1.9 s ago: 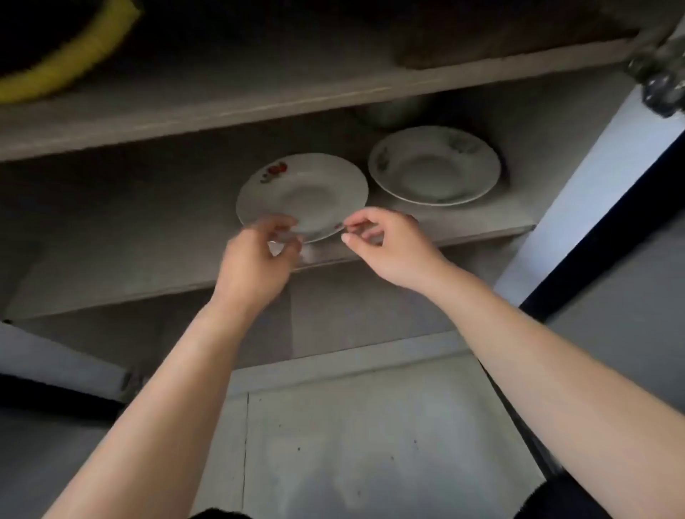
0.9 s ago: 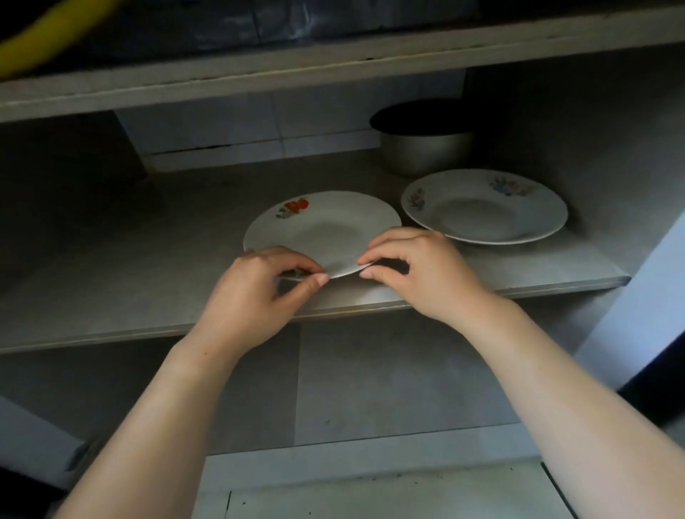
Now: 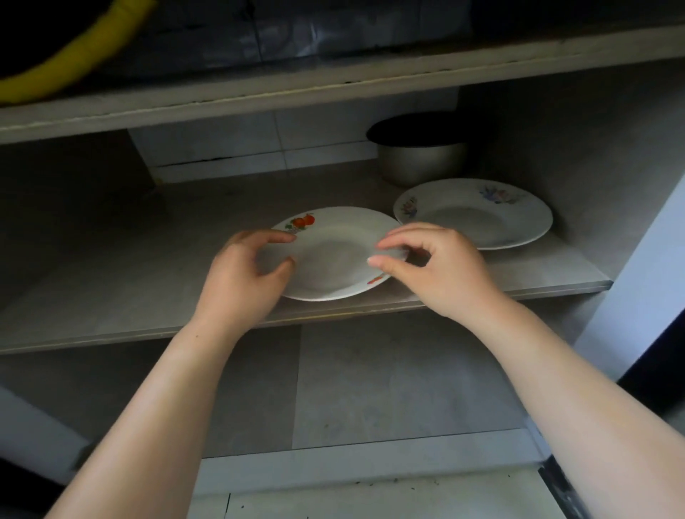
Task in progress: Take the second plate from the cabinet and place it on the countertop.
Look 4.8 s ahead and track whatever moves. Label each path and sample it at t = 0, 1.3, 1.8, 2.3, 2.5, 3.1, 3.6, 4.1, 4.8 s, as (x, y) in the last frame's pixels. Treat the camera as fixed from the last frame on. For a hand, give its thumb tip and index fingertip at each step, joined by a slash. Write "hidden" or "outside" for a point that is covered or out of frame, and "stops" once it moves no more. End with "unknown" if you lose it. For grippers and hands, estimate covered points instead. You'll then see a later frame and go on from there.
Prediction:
white plate with orange fruit print: (332, 253) (335, 280) (336, 281) (335, 299) (319, 317) (237, 380) hidden hidden hidden
left hand: (292, 255)/(294, 231) (256, 279)/(253, 256) (255, 283)/(260, 262) (253, 306)/(245, 276) (226, 327)/(211, 288) (81, 409)/(76, 354) unknown
right hand: (367, 259)/(371, 244) (385, 272)/(406, 228) (390, 276)/(399, 247) (396, 285)/(394, 256) (379, 300)/(376, 265) (288, 367)/(280, 311) unknown

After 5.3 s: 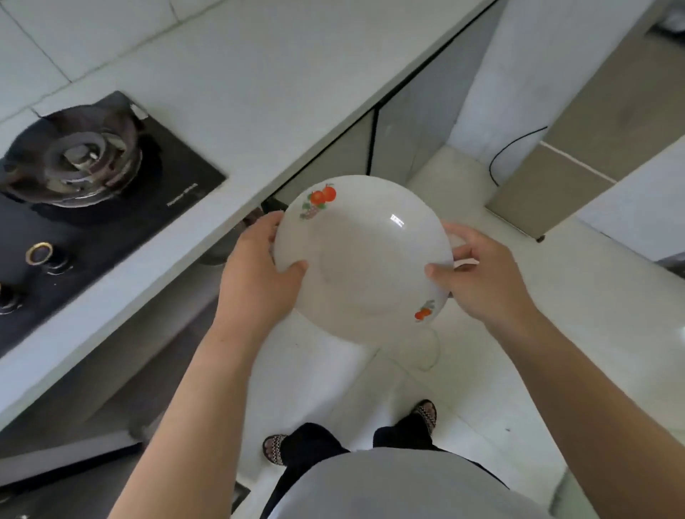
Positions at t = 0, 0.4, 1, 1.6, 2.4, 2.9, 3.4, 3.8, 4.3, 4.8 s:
white plate with orange fruit print: (363, 258) outside outside (681, 17) outside outside outside outside outside outside
left hand: (307, 257)/(297, 210) (631, 216)/(633, 163) (675, 128)/(681, 88) (629, 14)/outside outside outside outside outside outside outside
right hand: (429, 268)/(430, 225) outside outside outside outside outside outside outside outside outside

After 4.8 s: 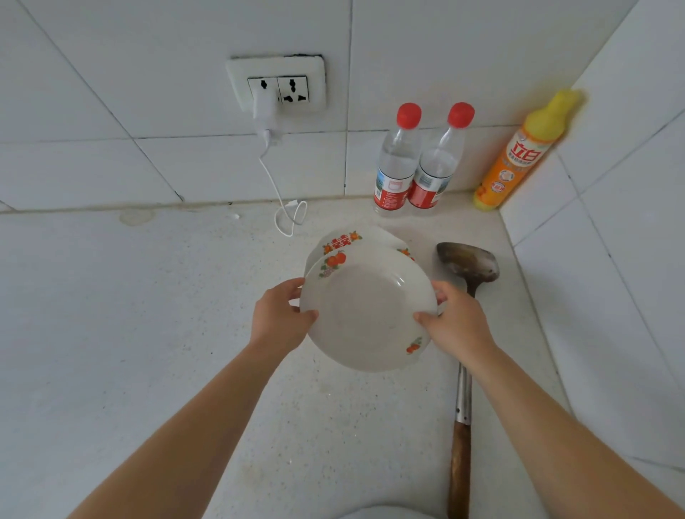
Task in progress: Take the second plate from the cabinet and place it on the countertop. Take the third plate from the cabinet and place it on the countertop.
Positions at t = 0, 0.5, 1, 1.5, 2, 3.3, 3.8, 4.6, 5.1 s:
white plate with orange fruit print: (368, 307) (371, 293) (371, 291) (368, 278) (366, 278) (368, 256) (368, 256) (368, 256) hidden
left hand: (316, 312)/(312, 279) (322, 299)/(314, 270) (328, 316)/(316, 287) (357, 339)/(358, 321) (351, 333)/(353, 314) (331, 313)/(324, 294) (203, 394)/(213, 373) outside outside
right hand: (415, 308)/(420, 286) (410, 292)/(416, 270) (410, 300)/(417, 276) (405, 324)/(407, 297) (393, 337)/(391, 323) (366, 327)/(372, 290) (249, 398)/(258, 356) outside outside

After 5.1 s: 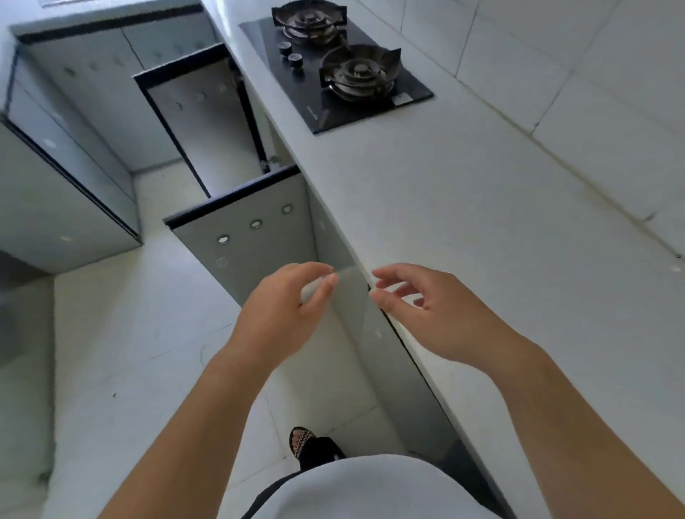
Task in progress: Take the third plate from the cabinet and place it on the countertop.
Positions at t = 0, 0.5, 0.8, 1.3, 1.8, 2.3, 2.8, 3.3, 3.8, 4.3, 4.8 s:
left hand: (333, 274)/(336, 267) (73, 265)/(81, 257) (50, 209)/(52, 204) outside outside (73, 48)/(89, 51) (147, 23)/(161, 25) (204, 31)/(218, 36) (230, 54)/(243, 62) (249, 126)/(261, 129) (290, 180)/(299, 180)
right hand: (371, 287)/(367, 267) (106, 262)/(115, 246) (78, 205)/(84, 196) (13, 139)/(24, 138) outside (96, 64)/(117, 67) (159, 30)/(176, 34) (208, 46)/(225, 54) (223, 62)/(240, 71) (252, 132)/(265, 136) (287, 188)/(297, 189)

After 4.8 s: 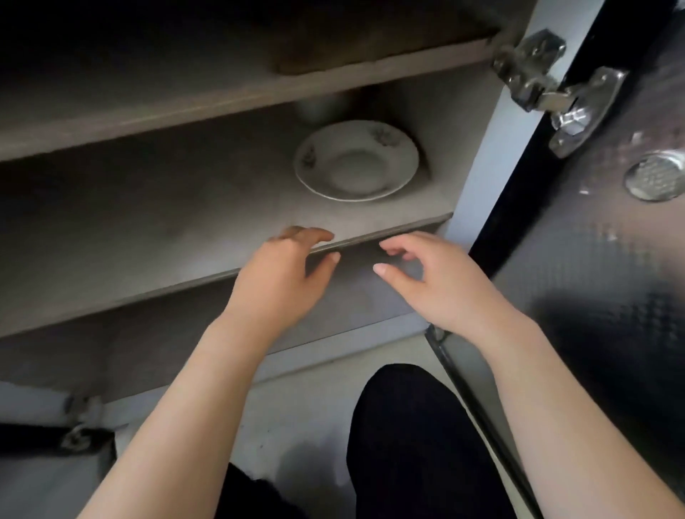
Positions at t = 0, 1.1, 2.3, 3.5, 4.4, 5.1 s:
white plate with pink and blue flowers: (355, 161) (350, 167) (358, 199) (335, 219) (334, 230) (292, 259)
left hand: (335, 252)/(332, 231) (283, 259)/(283, 242) (288, 251)/(279, 219) (288, 244)/(266, 206) (287, 249)/(269, 215) (243, 291)/(225, 253)
right hand: (376, 260)/(375, 239) (354, 205)/(358, 193) (364, 243)/(360, 237) (388, 217)/(392, 186) (384, 231)/(388, 201) (346, 255)/(351, 219)

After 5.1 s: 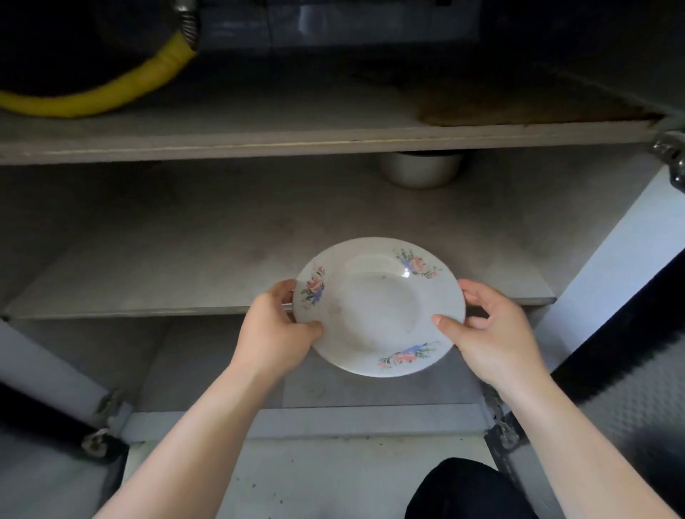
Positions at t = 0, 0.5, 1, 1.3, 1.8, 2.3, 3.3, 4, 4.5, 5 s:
white plate with pink and blue flowers: (379, 306) (288, 342) (163, 447) (112, 464) outside hidden hidden hidden hidden hidden
left hand: (319, 329)/(309, 285) (225, 386)/(199, 332) outside outside unknown
right hand: (436, 316)/(447, 278) (352, 340)/(357, 299) (268, 423)/(260, 364) (225, 438)/(224, 373) outside/(79, 411) unknown

